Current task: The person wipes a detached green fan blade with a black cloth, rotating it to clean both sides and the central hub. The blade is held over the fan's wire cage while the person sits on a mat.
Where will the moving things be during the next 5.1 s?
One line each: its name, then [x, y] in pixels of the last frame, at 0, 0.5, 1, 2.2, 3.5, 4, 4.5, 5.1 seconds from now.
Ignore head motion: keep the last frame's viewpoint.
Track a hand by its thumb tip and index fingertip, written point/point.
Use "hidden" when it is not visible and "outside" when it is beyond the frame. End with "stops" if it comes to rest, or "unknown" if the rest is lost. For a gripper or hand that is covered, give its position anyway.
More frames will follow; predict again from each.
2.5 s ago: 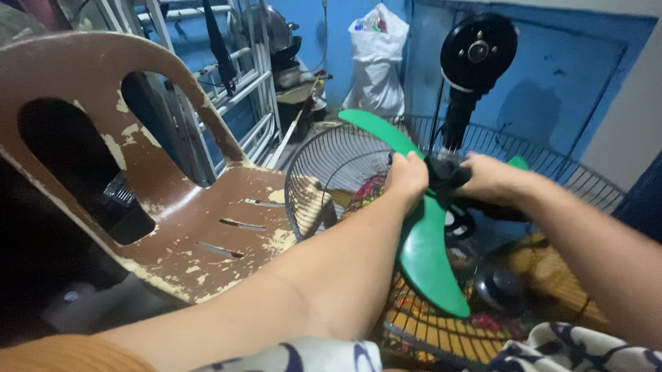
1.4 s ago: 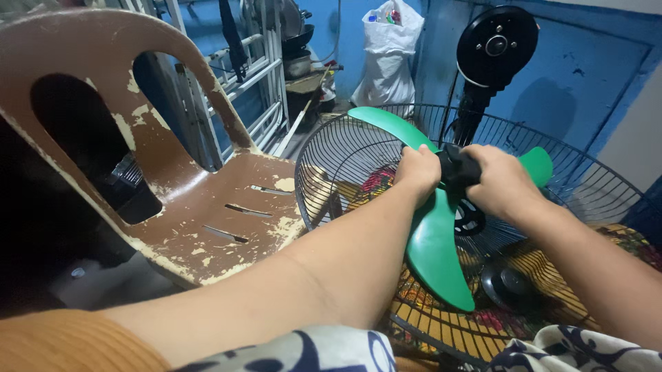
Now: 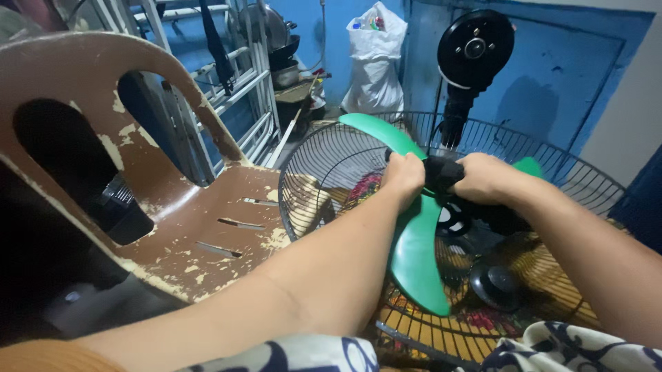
black cloth: [449, 178] [445, 179] [455, 180] [440, 178] [457, 181] [461, 186] [451, 168] [442, 171]
right hand: [450, 189]/[452, 181] [450, 193]/[445, 190] [440, 162]/[439, 176] [436, 196]/[447, 187] [439, 164]/[444, 179] [443, 179]/[466, 164] [440, 184]/[458, 162] [434, 180]/[443, 168]

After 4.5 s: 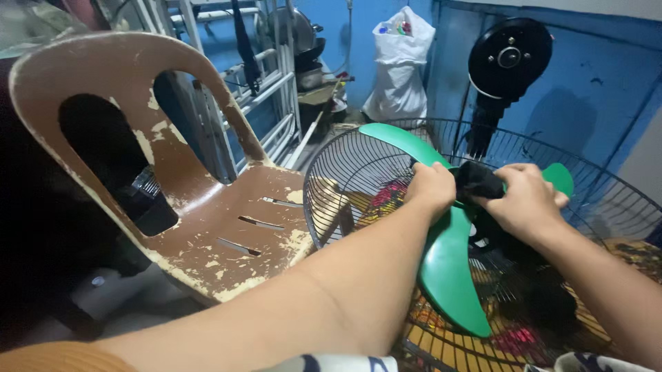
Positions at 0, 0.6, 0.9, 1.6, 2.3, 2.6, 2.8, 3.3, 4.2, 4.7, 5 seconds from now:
green three-blade fan propeller: [459, 188] [457, 187] [458, 188] [456, 189] [455, 195] [455, 195] [457, 193] [458, 194] [476, 197] stops
black cloth: [480, 183] [469, 185] [484, 196] [487, 190] [466, 194] [464, 194] [463, 190] [477, 193] [534, 222] [545, 224] [496, 206]
left hand: [435, 160]/[420, 173] [431, 163]/[419, 172] [436, 161]/[421, 170] [437, 163]/[423, 171] [436, 167]/[422, 176] [436, 167]/[424, 174] [436, 166]/[423, 176] [436, 164]/[423, 173] [460, 169]/[434, 167] [455, 166]/[435, 164] [453, 169]/[429, 169]
right hand: [468, 199]/[488, 177] [461, 195]/[470, 182] [467, 196]/[510, 151] [472, 204]/[469, 190] [467, 208]/[469, 195] [473, 211]/[469, 199] [474, 208]/[471, 193] [469, 207]/[480, 190] [539, 190]/[552, 187] [557, 194]/[554, 180] [508, 192]/[505, 178]

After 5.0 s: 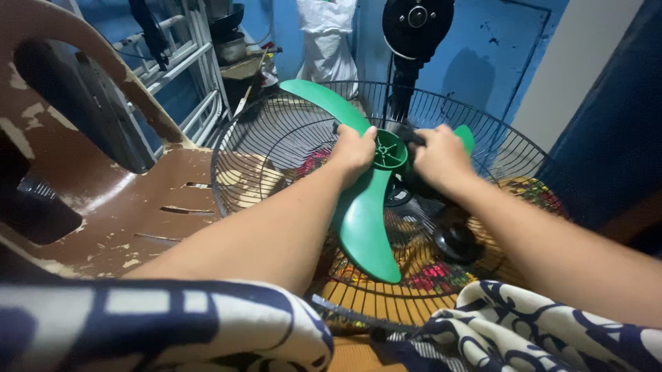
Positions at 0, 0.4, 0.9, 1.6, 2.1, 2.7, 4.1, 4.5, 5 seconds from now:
green three-blade fan propeller: [386, 150] [381, 153] [385, 150] [383, 174] stops
black cloth: [413, 160] [408, 164] [458, 164] [441, 181] [423, 186] [427, 156] [429, 179] [427, 177] [434, 184]
dark plastic ring nut: [397, 190] [397, 190] [397, 190] [394, 151] [390, 116] [417, 90] [402, 106] [407, 107] [413, 98]
left hand: [371, 129]/[351, 132] [370, 132]/[357, 134] [377, 143]/[353, 145] [357, 137]/[350, 122] [392, 86]/[398, 110] [411, 86]/[424, 76] [388, 71]/[396, 107] [406, 82]/[408, 124] [401, 76]/[406, 103]
right hand: [420, 146]/[418, 133] [412, 149]/[410, 137] [470, 133]/[477, 129] [425, 157]/[427, 146] [395, 133]/[391, 123] [436, 97]/[423, 97] [418, 119]/[413, 107] [408, 107]/[404, 106] [422, 109]/[422, 102]

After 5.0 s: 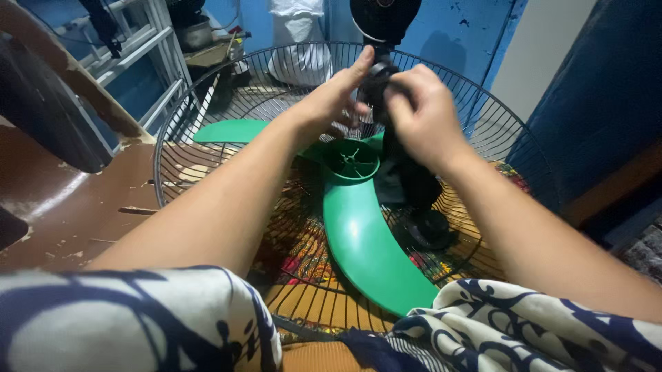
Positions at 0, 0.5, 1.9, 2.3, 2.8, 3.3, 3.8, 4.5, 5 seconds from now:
black cloth: [401, 170] [400, 141] [402, 156] [401, 154] [400, 181] [405, 161] [399, 172] [399, 182] [391, 166]
dark plastic ring nut: [376, 79] [384, 83] [376, 105] [380, 100] [384, 87] [376, 90] [368, 92] [361, 92] [366, 99]
left hand: [363, 54]/[373, 86] [374, 79]/[388, 85] [365, 97]/[364, 90] [370, 72]/[364, 89] [386, 62]/[373, 108] [350, 47]/[368, 88] [371, 55]/[371, 102] [362, 48]/[363, 105] [374, 66]/[364, 118]
right hand: [386, 90]/[386, 83] [400, 90]/[379, 91] [396, 105]/[384, 112] [399, 97]/[388, 104] [381, 103]/[377, 91] [394, 77]/[387, 76] [371, 100]/[364, 102] [374, 115]/[374, 96] [382, 106]/[371, 110]

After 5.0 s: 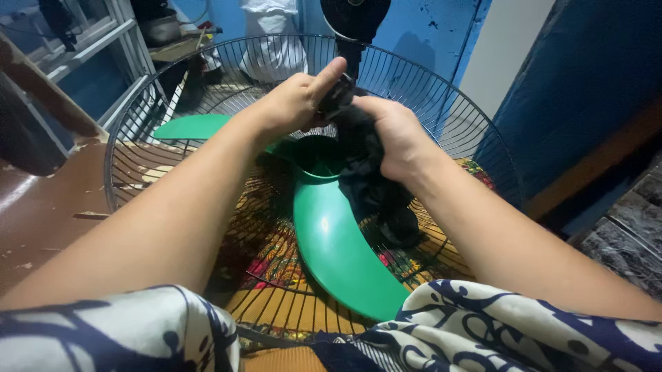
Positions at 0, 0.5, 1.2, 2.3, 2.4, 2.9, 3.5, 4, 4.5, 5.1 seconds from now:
black cloth: [363, 165] [370, 186] [371, 150] [368, 167] [368, 183] [363, 149] [370, 186] [365, 144] [369, 168] [365, 185]
dark plastic ring nut: [336, 96] [328, 99] [353, 84] [345, 73] [327, 96] [347, 85] [337, 91] [353, 66] [349, 85] [330, 100]
left hand: [344, 62]/[335, 116] [328, 51]/[337, 107] [342, 99]/[344, 60] [327, 50]/[336, 74] [327, 51]/[338, 95] [350, 84]/[362, 72] [342, 61]/[327, 110] [337, 56]/[337, 68] [340, 97]/[357, 78] [335, 64]/[339, 96]
right hand: [352, 103]/[342, 107] [346, 116]/[345, 103] [364, 92]/[350, 94] [355, 87]/[350, 79] [342, 114]/[340, 99] [359, 99]/[342, 97] [341, 108]/[345, 99] [369, 79]/[353, 79] [355, 92]/[346, 95] [347, 114]/[347, 106]

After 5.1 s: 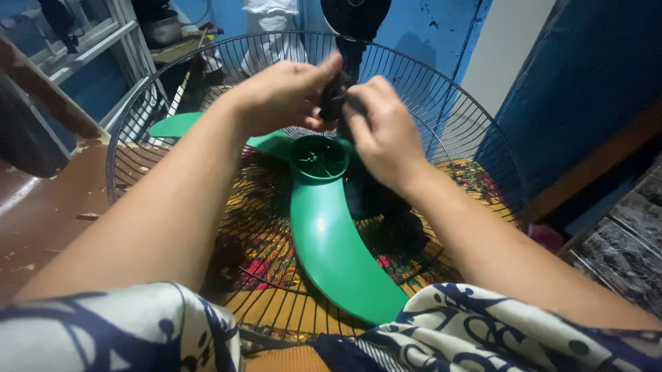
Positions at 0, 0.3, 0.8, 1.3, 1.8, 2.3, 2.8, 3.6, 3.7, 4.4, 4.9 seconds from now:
black cloth: [367, 184] [367, 165] [375, 183] [371, 190] [372, 149] [378, 140] [379, 145] [381, 151] [382, 151] [381, 157] [382, 151]
dark plastic ring nut: [333, 98] [348, 82] [353, 80] [324, 103] [343, 91] [366, 70] [330, 81] [357, 95] [365, 88] [360, 99] [357, 107]
left hand: [338, 62]/[342, 94] [341, 73]/[352, 67] [324, 59]/[329, 82] [337, 62]/[340, 108] [338, 72]/[361, 68] [349, 72]/[362, 68] [341, 108]/[334, 62] [366, 116]/[368, 80] [361, 97]/[363, 88] [355, 114]/[363, 103] [359, 101]/[368, 89]
right hand: [350, 112]/[350, 104] [365, 88]/[351, 90] [358, 93]/[360, 84] [342, 115]/[341, 97] [374, 91]/[347, 95] [389, 83]/[367, 87] [391, 79]/[371, 89] [392, 77]/[382, 85] [391, 78]/[386, 82] [368, 92]/[370, 93] [379, 77]/[369, 93]

